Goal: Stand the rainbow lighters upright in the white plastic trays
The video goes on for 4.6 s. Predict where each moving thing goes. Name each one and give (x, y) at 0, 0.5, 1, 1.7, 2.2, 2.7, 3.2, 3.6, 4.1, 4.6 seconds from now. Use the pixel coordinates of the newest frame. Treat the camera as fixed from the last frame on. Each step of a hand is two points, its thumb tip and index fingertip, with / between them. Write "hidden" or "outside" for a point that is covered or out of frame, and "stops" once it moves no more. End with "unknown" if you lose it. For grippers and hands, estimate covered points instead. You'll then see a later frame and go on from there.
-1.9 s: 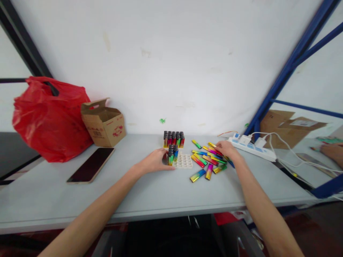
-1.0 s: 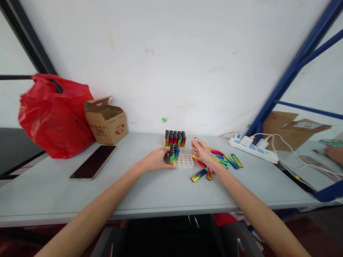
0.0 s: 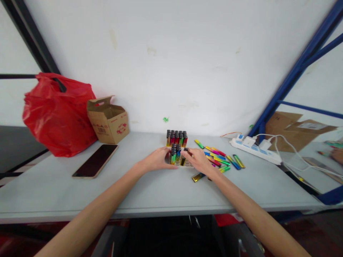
blue-gold rainbow lighter: hidden hidden (206, 151) (200, 146) (196, 148) (189, 150) (182, 157) (180, 158) (177, 161) (177, 161)
right hand: (181, 151)/(188, 159) (175, 159)/(181, 161) (201, 152)/(202, 152) (199, 140)/(197, 144) (189, 144)/(195, 154) (185, 149)/(188, 155) (177, 159)/(182, 162) (176, 160)/(180, 160) (197, 146)/(196, 144) (200, 145)/(197, 140)

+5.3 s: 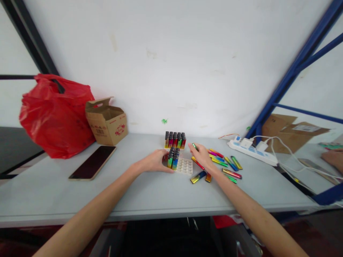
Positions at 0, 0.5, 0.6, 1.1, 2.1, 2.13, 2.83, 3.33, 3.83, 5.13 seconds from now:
green-gold rainbow lighter: (195, 147) (193, 148) (191, 148) (184, 154) (182, 153) (182, 153) (182, 153) (182, 153) (182, 153) hidden
magenta-gold rainbow lighter: (212, 152) (212, 152) (212, 152) (212, 152) (205, 146) (205, 146) (198, 145) (198, 149) (195, 148) (182, 156)
right hand: (188, 144)/(192, 152) (188, 146)/(192, 154) (186, 146)/(188, 154) (182, 151)/(185, 157) (202, 147)/(201, 145) (201, 146)/(200, 145) (194, 144)/(193, 143) (191, 146)/(198, 155) (190, 145)/(191, 153) (212, 148)/(209, 143)

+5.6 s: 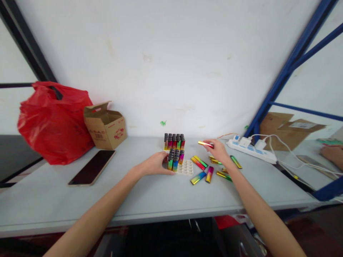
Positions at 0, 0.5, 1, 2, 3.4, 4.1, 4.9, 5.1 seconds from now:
red-gold rainbow lighter: (206, 144) (195, 145) (193, 150) (185, 160) (181, 160) stops
blue-gold rainbow lighter: (217, 158) (217, 158) (217, 158) (217, 158) (212, 147) (197, 150) (190, 158) (188, 160)
right hand: (204, 146)/(203, 143) (197, 142)/(195, 142) (187, 148)/(190, 155) (182, 156)/(187, 163) (209, 150)/(209, 150) (193, 144)/(192, 150) unknown

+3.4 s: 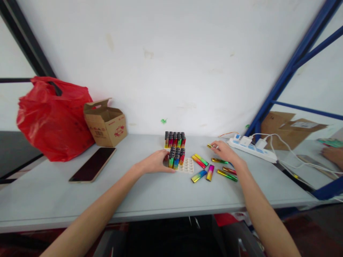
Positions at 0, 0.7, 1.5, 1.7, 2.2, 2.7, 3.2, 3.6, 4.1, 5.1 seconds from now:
blue-gold rainbow lighter: (213, 146) (198, 148) (191, 156) (189, 158) (182, 159) stops
green-gold rainbow lighter: (220, 161) (220, 161) (220, 161) (220, 161) (220, 161) (220, 161) (210, 150) (200, 139) (198, 142) (197, 147)
right hand: (210, 149)/(210, 148) (194, 142)/(193, 148) unknown

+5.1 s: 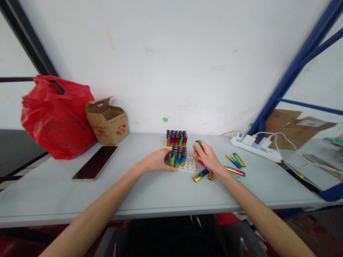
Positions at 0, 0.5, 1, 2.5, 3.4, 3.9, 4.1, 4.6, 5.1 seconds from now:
green-gold rainbow lighter: (199, 146) (188, 160) (183, 163) stops
blue-gold rainbow lighter: (233, 161) (233, 161) (233, 161) (206, 144) (202, 144) (198, 144) (192, 151) (189, 152) (189, 153)
green-gold rainbow lighter: (239, 160) (239, 160) (239, 160) (239, 160) (239, 160) (239, 160) (239, 160) (239, 160) (225, 152)
right hand: (195, 144)/(195, 151) (185, 159)/(191, 165) (188, 156)/(194, 164) (203, 143)/(203, 144) (195, 140)/(199, 150) (193, 143)/(192, 148) (189, 147)/(193, 154) (187, 152)/(191, 156) (198, 148)/(197, 148)

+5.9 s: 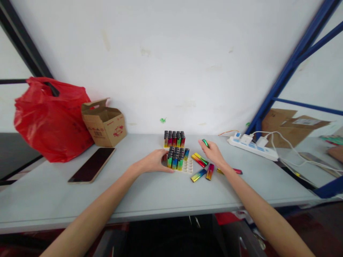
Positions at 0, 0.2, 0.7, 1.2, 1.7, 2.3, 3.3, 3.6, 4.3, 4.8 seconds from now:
green-gold rainbow lighter: (206, 143) (203, 147) (197, 148) (187, 157) (185, 155) (185, 155) (185, 155) (185, 155) hidden hidden
blue-gold rainbow lighter: (198, 175) (198, 175) (198, 175) (198, 175) (198, 175) (198, 146) (197, 147) (191, 153) (185, 154) (184, 156)
right hand: (199, 141)/(204, 149) (196, 143)/(205, 153) (192, 147)/(195, 153) (185, 156)/(191, 160) (197, 162)/(196, 162) (199, 146)/(201, 147) (190, 145)/(194, 153) (187, 149)/(193, 156) (181, 156)/(186, 159) (199, 155)/(201, 155)

